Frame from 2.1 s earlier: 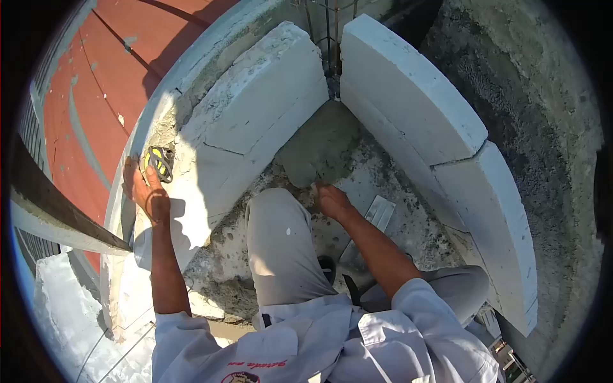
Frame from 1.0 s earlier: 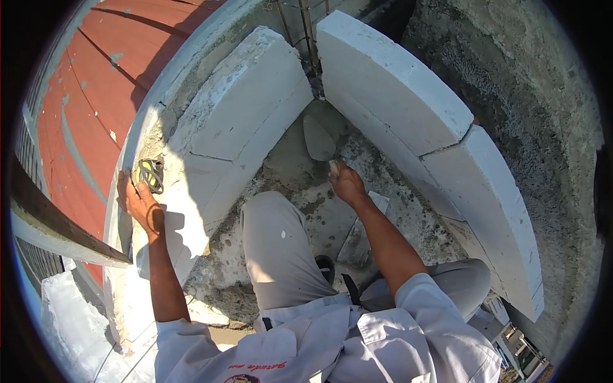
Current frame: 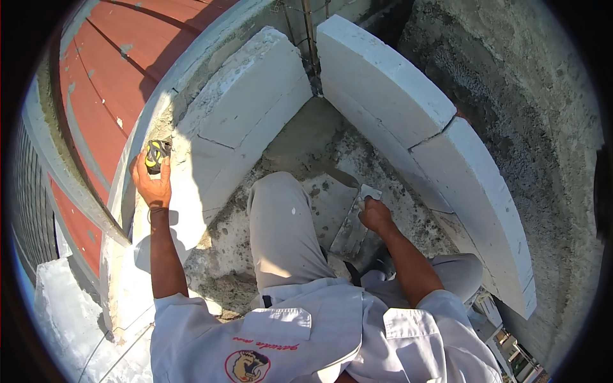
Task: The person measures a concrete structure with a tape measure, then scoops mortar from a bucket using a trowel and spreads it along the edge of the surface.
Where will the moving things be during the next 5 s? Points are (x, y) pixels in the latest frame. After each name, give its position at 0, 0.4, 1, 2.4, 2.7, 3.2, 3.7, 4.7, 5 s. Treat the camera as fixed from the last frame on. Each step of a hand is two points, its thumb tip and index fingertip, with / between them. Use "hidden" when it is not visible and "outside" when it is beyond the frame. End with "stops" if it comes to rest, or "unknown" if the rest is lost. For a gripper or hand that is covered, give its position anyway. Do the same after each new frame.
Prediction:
pointed trowel with wooden handle: (347, 180) (328, 130) (324, 121) (319, 138) (331, 129) (378, 172) (389, 179) (386, 270) (461, 333)
black and yellow tape measure: (156, 156) (158, 156) (157, 155) (157, 155) (157, 156) (155, 154) (155, 154) (472, 368) hidden
left hand: (163, 158)/(144, 148) (164, 160)/(144, 149) (162, 161)/(146, 149) (163, 160)/(146, 149) (166, 156)/(145, 146) (169, 150)/(146, 145) (168, 150)/(146, 144) outside/(480, 314) unknown
right hand: (361, 214)/(367, 205) (334, 158)/(339, 151) (325, 144)/(330, 137) (334, 163)/(335, 151) (353, 169)/(355, 157) (411, 214)/(416, 198) (422, 207)/(418, 201) (388, 296)/(386, 292) (438, 369)/(435, 363)

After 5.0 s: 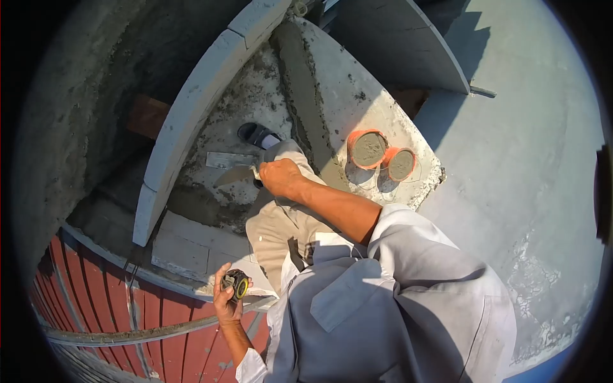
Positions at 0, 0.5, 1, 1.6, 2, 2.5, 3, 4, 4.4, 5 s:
pointed trowel with wooden handle: (239, 174) (424, 177) (423, 251) (449, 239) (454, 233) (462, 241) (449, 205) (410, 177) (410, 176) (425, 175)
black and yellow tape measure: (236, 284) (253, 308) (312, 294) (422, 270) (431, 270) (440, 271) (435, 220) (415, 177) (411, 174) (418, 164)
left hand: (230, 288)/(227, 263) (246, 304)/(246, 292) (318, 280)/(314, 276) (430, 264)/(420, 251) (438, 257)/(428, 250) (443, 276)/(436, 271) (439, 228)/(433, 216) (422, 173)/(419, 167) (418, 170)/(414, 164) (424, 161)/(421, 155)
right hand: (269, 179)/(269, 175) (410, 209)/(414, 206) (406, 261)/(404, 265) (440, 262)/(440, 260) (447, 259)/(446, 254) (459, 266)/(457, 261) (452, 219)/(454, 215) (415, 181)/(414, 179) (415, 181)/(412, 176) (427, 185)/(425, 184)

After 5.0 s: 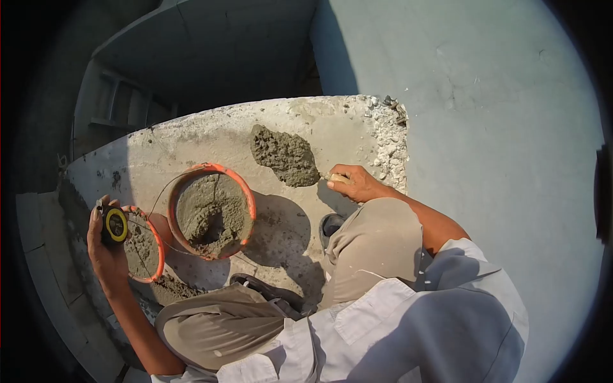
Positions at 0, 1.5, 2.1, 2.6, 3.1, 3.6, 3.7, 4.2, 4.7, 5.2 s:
pointed trowel with wooden handle: (303, 167) (263, 150) (225, 214) (234, 213) (307, 174) (370, 133) (382, 128) (385, 133) (365, 129) (346, 181)
black and yellow tape measure: (113, 225) (105, 234) (88, 274) (97, 271) (106, 236) (113, 237) (113, 237) (117, 229) (118, 228) (193, 211)
left hand: (94, 214)/(105, 197) (86, 225)/(98, 213) (68, 270)/(73, 251) (77, 264)/(82, 249) (87, 228)/(93, 212) (95, 228)/(100, 214) (96, 228)/(101, 214) (100, 220)/(108, 205) (100, 217)/(110, 202) (183, 193)/(197, 177)
right hand: (329, 185)/(334, 185) (312, 169)/(313, 157) (238, 212)/(244, 202) (253, 212)/(250, 200) (334, 194)/(338, 185) (370, 144)/(361, 149) (381, 136)/(369, 140) (385, 158)/(385, 163) (373, 158)/(381, 155) (367, 195)/(377, 179)

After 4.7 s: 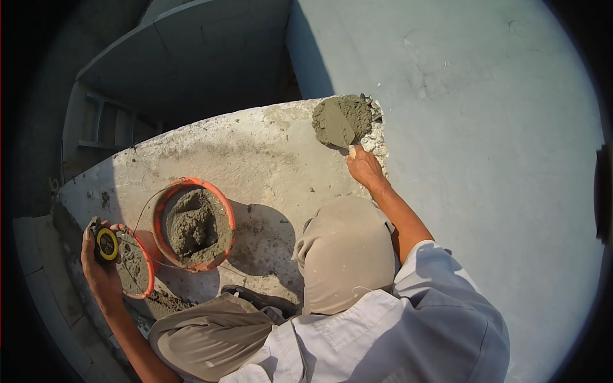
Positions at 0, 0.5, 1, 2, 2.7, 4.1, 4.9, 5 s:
pointed trowel with wooden handle: (339, 129) (325, 184) stops
black and yellow tape measure: (104, 244) (163, 223) (271, 134) (439, 15) hidden hidden hidden hidden
left hand: (87, 235)/(96, 220) (151, 206)/(166, 191) (245, 120)/(272, 112) (170, 106)/(173, 111) (173, 93)/(183, 95) (157, 88)/(171, 83) stops
right hand: (350, 157)/(358, 154) (347, 196)/(356, 179) (254, 168)/(265, 105) (440, 41)/outside unknown

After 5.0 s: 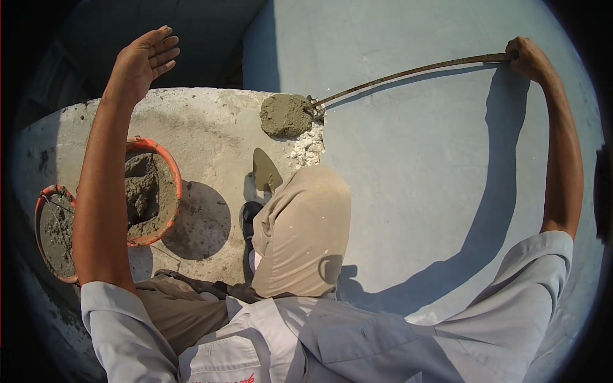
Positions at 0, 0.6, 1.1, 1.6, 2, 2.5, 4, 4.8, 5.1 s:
pointed trowel with wooden handle: (266, 172) (266, 172) (266, 172) (266, 172) (266, 172) (266, 172) (294, 120) (258, 109) (242, 110)
black and yellow tape measure: (513, 56) (512, 55) (524, 50) (540, 35) (395, 57) (250, 114) (129, 194) (115, 212) (54, 305)
left hand: (160, 30)/(169, 32) (160, 29)/(169, 31) (168, 30)/(175, 32) (239, 69)/(233, 64) (249, 80)/(243, 81) (244, 93)/(254, 103) (139, 191)/(130, 164) (135, 229)/(128, 191) (49, 304)/(41, 270)
right hand: (520, 61)/(513, 53) (519, 62)/(513, 53) (531, 59)/(525, 49) (530, 64)/(516, 31) (401, 71)/(371, 18) (239, 125)/(239, 76) (302, 138)/(303, 147) (275, 137)/(277, 141) (263, 138)/(266, 134)

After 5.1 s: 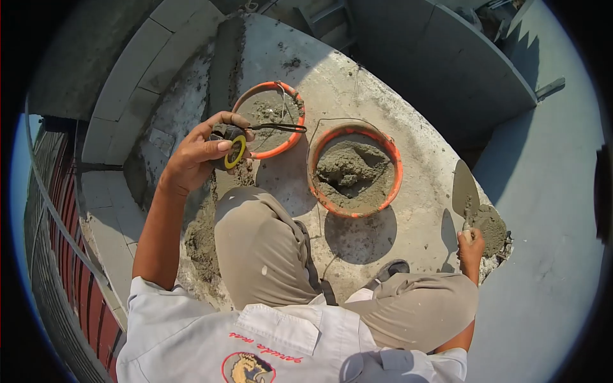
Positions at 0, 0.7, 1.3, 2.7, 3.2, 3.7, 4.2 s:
pointed trowel with wooden handle: (466, 196) (477, 154) (476, 141) (456, 85) (446, 172) (462, 228) (470, 217)
black and yellow tape measure: (228, 148) (184, 199) (175, 192) hidden hidden hidden hidden
left hand: (229, 145)/(244, 122) (188, 189)/(185, 186) (181, 192)/(174, 184) (129, 320)/(130, 328) (259, 166)/(264, 165) (315, 150)/(319, 157) (322, 152)/(319, 159)
right hand: (461, 233)/(465, 233) (476, 197)/(480, 202) (486, 185)/(489, 188) (470, 127)/(479, 126) (459, 218)/(466, 210) (456, 266)/(462, 262) (457, 244)/(459, 246)

